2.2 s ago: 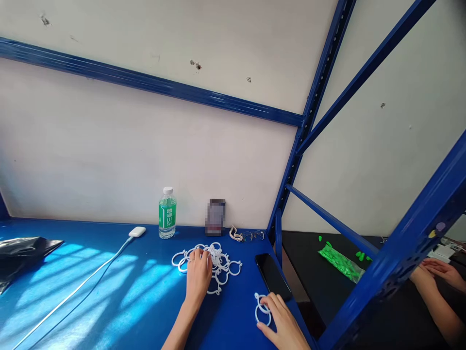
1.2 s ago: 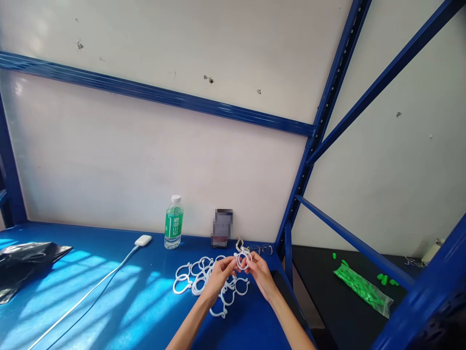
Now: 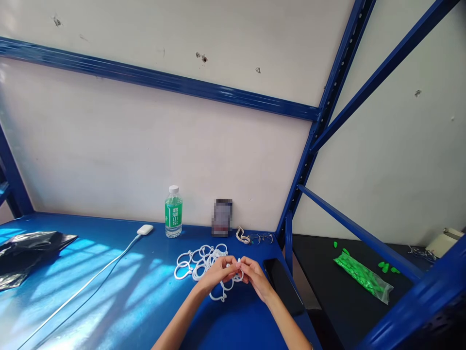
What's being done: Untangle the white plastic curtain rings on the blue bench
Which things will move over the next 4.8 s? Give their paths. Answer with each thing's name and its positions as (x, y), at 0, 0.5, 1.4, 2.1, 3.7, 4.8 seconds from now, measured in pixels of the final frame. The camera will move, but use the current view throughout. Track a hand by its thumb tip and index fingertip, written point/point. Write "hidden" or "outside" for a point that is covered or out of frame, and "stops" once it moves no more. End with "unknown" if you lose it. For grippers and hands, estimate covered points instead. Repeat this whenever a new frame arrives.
white plastic curtain ring: (237, 272) (241, 265) (246, 273) (247, 269) (240, 269) hidden
left hand: (242, 262)/(237, 273) (238, 264)/(240, 269) (244, 265)/(230, 284) (241, 260)/(232, 279) (227, 252)/(233, 252) (247, 271)/(249, 254)
right hand: (240, 263)/(240, 271) (246, 258)/(241, 262) (249, 257)/(252, 278) (254, 255)/(256, 278) (237, 263)/(234, 259) unknown

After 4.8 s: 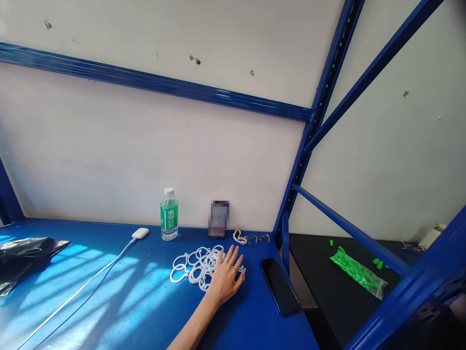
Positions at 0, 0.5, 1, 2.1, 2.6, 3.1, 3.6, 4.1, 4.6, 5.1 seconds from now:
pile of white plastic curtain rings: (204, 267) (201, 268) (199, 269) (187, 286) (185, 288) (183, 290) (184, 293) (184, 291) (181, 291) (188, 300)
white plastic curtain ring: hidden hidden hidden (171, 264) (170, 265) (171, 269) (172, 273) (186, 265) (208, 256) (233, 258)
left hand: (244, 272)/(246, 255) (231, 270)/(232, 271) (235, 275)/(232, 258) (217, 275)/(223, 263) unknown

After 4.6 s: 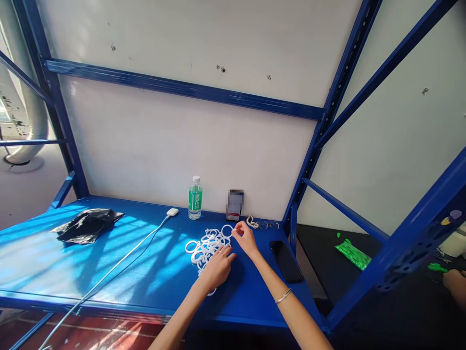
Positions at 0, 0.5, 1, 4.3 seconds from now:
pile of white plastic curtain rings: (208, 254) (211, 264) (212, 264) (216, 259)
white plastic curtain ring: (227, 231) (247, 238) (246, 242) hidden
left hand: (225, 261)/(238, 255) (213, 236)/(214, 231) (211, 238)/(212, 239) (217, 228)/(215, 237)
right hand: (234, 230)/(236, 230) (251, 239)/(254, 241) (251, 241)/(253, 244) (186, 314)/(168, 309)

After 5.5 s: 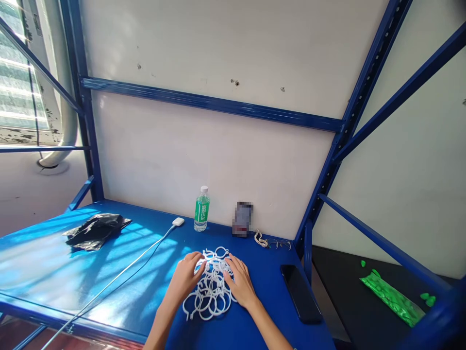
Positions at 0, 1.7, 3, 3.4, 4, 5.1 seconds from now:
pile of white plastic curtain rings: (212, 285) (210, 276) stops
white plastic curtain ring: hidden (249, 270) (261, 267) (255, 265) stops
left hand: (206, 259)/(207, 259) (250, 272)/(247, 273) (256, 258)/(253, 266) (254, 255)/(251, 261) (253, 255)/(253, 257) (257, 253)/(259, 259)

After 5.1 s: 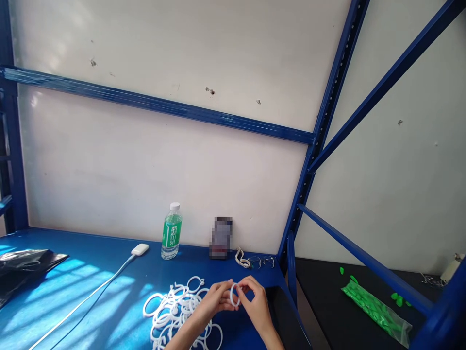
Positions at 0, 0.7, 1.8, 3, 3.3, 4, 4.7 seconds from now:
white plastic curtain ring: (234, 296) (228, 296) (225, 295) (227, 290) stops
left hand: (236, 280)/(239, 287) (240, 299)/(236, 297) (231, 277)/(227, 292) (236, 300)/(235, 278) (233, 298)/(234, 280) (231, 297)/(234, 275) (233, 296)/(237, 277)
right hand: (237, 286)/(236, 291) (235, 287)/(235, 300) (233, 285)/(231, 303) (237, 291)/(232, 286) (236, 291)/(231, 286) (237, 292)/(234, 290) (239, 290)/(237, 297)

